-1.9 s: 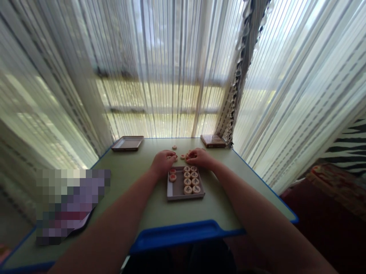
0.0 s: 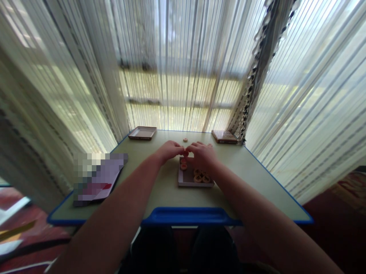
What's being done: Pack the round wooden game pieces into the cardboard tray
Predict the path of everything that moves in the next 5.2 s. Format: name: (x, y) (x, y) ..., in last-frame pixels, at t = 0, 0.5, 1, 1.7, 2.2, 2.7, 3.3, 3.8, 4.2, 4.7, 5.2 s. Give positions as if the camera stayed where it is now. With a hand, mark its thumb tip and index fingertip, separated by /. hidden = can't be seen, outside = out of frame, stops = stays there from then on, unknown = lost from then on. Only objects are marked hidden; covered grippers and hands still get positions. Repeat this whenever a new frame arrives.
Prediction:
round wooden piece with red character: (186, 153) (183, 156) (183, 159) stops
left hand: (186, 151)/(186, 154) (180, 155)/(182, 154) (178, 155)/(180, 148) (181, 151)/(179, 156) (178, 148)/(181, 145) (174, 149)/(179, 146) (173, 152)/(181, 151) stops
right hand: (186, 157)/(187, 154) (182, 161)/(184, 159) (182, 161)/(182, 159) (191, 150)/(192, 150) (208, 149)/(210, 150) (214, 150)/(214, 150) (211, 151)/(212, 150) (211, 150)/(212, 150) (211, 147)/(213, 147) (211, 152)/(211, 148) (210, 149)/(210, 150)

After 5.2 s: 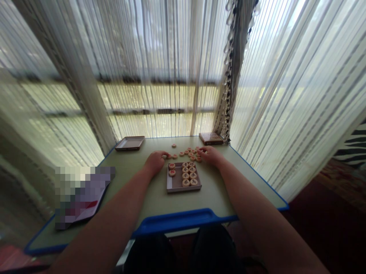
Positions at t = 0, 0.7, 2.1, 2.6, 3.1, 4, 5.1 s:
round wooden piece with red character: (169, 156) (169, 156) (171, 154) (171, 154) (171, 154) (175, 152) (176, 153)
left hand: (160, 159)/(169, 155) (163, 158)/(168, 155) (169, 154)/(171, 154) (168, 154)/(170, 155) (169, 155)/(171, 155) (168, 155)/(173, 151) (163, 159)/(174, 152)

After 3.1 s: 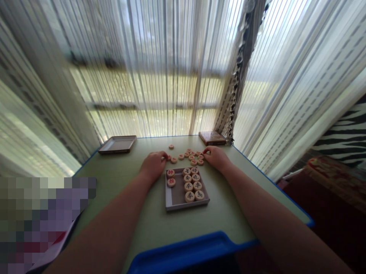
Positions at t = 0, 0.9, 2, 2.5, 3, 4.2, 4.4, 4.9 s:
round wooden piece with red character: hidden hidden hidden hidden hidden (192, 152) (187, 154) (182, 158)
left hand: (166, 159)/(168, 158) (165, 159)/(171, 154) (159, 163)/(172, 155) (160, 162)/(168, 151) (160, 163)/(168, 153) (161, 160)/(168, 154) (162, 156)/(167, 152) (162, 156)/(167, 155)
right hand: (205, 154)/(204, 154) (203, 152)/(204, 152) (205, 152)/(198, 148) (196, 154)/(192, 152) (196, 153)/(194, 155) (192, 155)/(190, 146) (188, 157)/(187, 153) (183, 162)/(180, 155)

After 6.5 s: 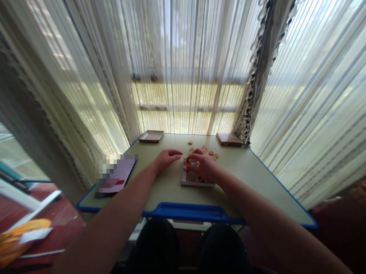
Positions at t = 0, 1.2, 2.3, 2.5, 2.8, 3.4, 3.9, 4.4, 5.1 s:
left hand: (181, 156)/(182, 154) (186, 160)/(187, 157) (181, 159)/(183, 158) (180, 160)/(182, 159) (181, 160)/(182, 159) (186, 159)/(187, 157) (179, 162)/(184, 162) (181, 162)/(184, 164) (179, 152)/(181, 153)
right hand: (186, 167)/(186, 162) (187, 159)/(187, 156) (186, 168)/(185, 169) (187, 168)/(185, 169) (186, 164)/(186, 164) (187, 159)/(186, 156) (187, 167)/(186, 166) (186, 167)/(185, 167) (199, 153)/(198, 153)

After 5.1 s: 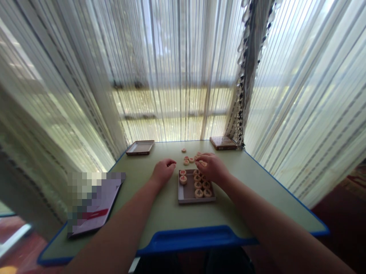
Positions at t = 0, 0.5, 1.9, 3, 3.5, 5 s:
round wooden piece with red character: (186, 158) (185, 156) (182, 171) (184, 182) (183, 181) (182, 178)
left hand: (173, 162)/(175, 162) (185, 153)/(185, 151) (184, 171)/(183, 165) (185, 198)/(182, 163) stops
right hand: (195, 161)/(193, 161) (196, 156)/(194, 157) (186, 172)/(183, 167) (186, 186)/(185, 180) (183, 187)/(184, 182) (183, 184)/(183, 183)

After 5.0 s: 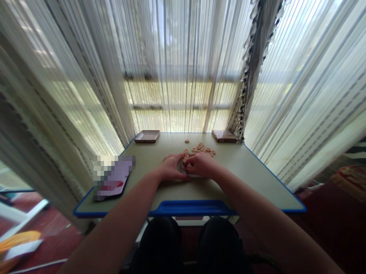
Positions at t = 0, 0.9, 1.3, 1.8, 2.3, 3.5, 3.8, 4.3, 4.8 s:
left hand: (187, 179)/(187, 153) (188, 167)/(185, 151) (177, 147)/(177, 146) (185, 140)/(186, 137) (186, 144)/(186, 143) (191, 149)/(188, 148) (189, 149)/(188, 147) (183, 146)/(188, 145) (189, 150)/(188, 147)
right hand: (186, 169)/(186, 168) (209, 153)/(208, 152) (206, 152)/(203, 152) (205, 149)/(203, 145) (209, 152)/(205, 153) (209, 152)/(208, 151) (211, 150)/(210, 148) (207, 149)/(205, 146) (205, 150)/(204, 149)

